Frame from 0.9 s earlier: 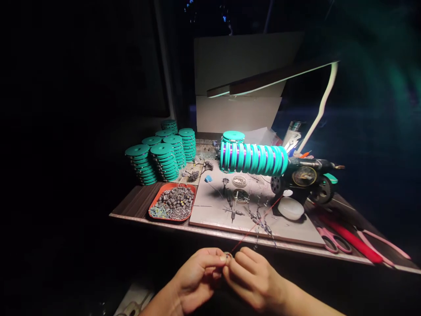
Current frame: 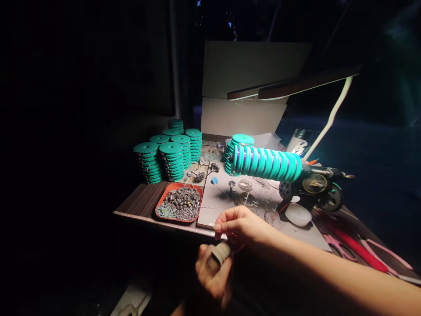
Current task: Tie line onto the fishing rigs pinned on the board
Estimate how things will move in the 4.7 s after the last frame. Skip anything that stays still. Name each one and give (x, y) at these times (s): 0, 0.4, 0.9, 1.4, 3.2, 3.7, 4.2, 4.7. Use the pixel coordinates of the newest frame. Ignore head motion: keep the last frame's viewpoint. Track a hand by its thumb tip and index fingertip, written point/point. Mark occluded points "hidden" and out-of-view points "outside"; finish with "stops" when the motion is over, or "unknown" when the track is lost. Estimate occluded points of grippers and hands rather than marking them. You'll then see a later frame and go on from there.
red fishing line with small rig fittings: (241, 248) (252, 247) (253, 241) (240, 249) (245, 252) (250, 243) (253, 242) (262, 232)
left hand: (226, 259)/(235, 255) (243, 264)/(236, 268) (246, 264)/(238, 267) (228, 262)/(235, 258) (228, 267)/(238, 262) (237, 258)/(237, 268) (237, 256)/(237, 266) (226, 262)/(236, 261)
right hand: (214, 228)/(218, 233) (252, 270)/(243, 271) (248, 282)/(251, 296) (218, 229)/(221, 232) (214, 234)/(217, 237) (253, 263)/(251, 270) (248, 262)/(239, 261) (242, 257)/(240, 270)

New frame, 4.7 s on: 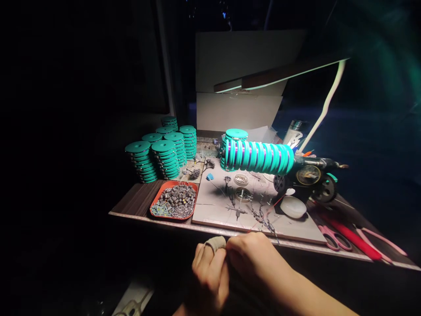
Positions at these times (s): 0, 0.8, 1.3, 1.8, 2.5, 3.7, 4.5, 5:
red fishing line with small rig fittings: (255, 226) (248, 241) (233, 247) (229, 242) (229, 244) (252, 233) (259, 248) (262, 246)
left hand: (220, 258)/(230, 256) (237, 260)/(232, 266) (224, 251)/(230, 256) (215, 251)/(225, 241) (223, 247)/(227, 256) (236, 259)/(231, 263) (243, 275)/(242, 279) (245, 279)/(244, 279)
right hand: (235, 252)/(234, 264) (245, 282)/(248, 294) (217, 238)/(225, 248) (212, 225)/(216, 229) (217, 229)/(222, 236) (234, 261)/(236, 263) (275, 260)/(265, 263) (255, 285)/(247, 292)

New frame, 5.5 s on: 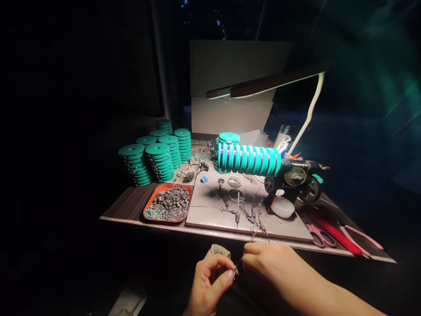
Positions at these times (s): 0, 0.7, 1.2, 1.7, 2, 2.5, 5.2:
red fishing line with small rig fittings: (253, 237) (254, 234) (248, 246) (250, 238) (250, 237) (250, 235) (246, 239)
left hand: (233, 272)/(235, 274) (234, 272)/(237, 277) (230, 267)/(234, 273) (227, 264)/(232, 271) (230, 271)/(233, 273) (234, 273)/(236, 276) (236, 261)/(233, 274)
right hand: (254, 272)/(258, 283) (244, 280)/(245, 277) (244, 277)/(238, 273) (236, 262)/(233, 270) (234, 264)/(233, 273) (232, 266)/(232, 275) (242, 267)/(237, 266)

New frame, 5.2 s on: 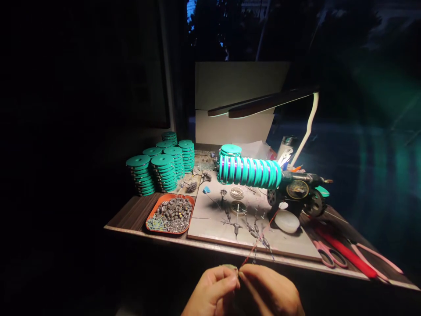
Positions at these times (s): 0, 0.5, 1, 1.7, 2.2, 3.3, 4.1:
red fishing line with small rig fittings: (249, 255) (244, 254) (224, 254) (231, 257) (239, 251) (235, 260) (239, 257)
left hand: (239, 279)/(236, 293) (235, 273)/(229, 282) (217, 251)/(210, 255) (224, 265)/(221, 269) (226, 264)/(223, 266) (232, 271)/(225, 273) (233, 268)/(230, 272)

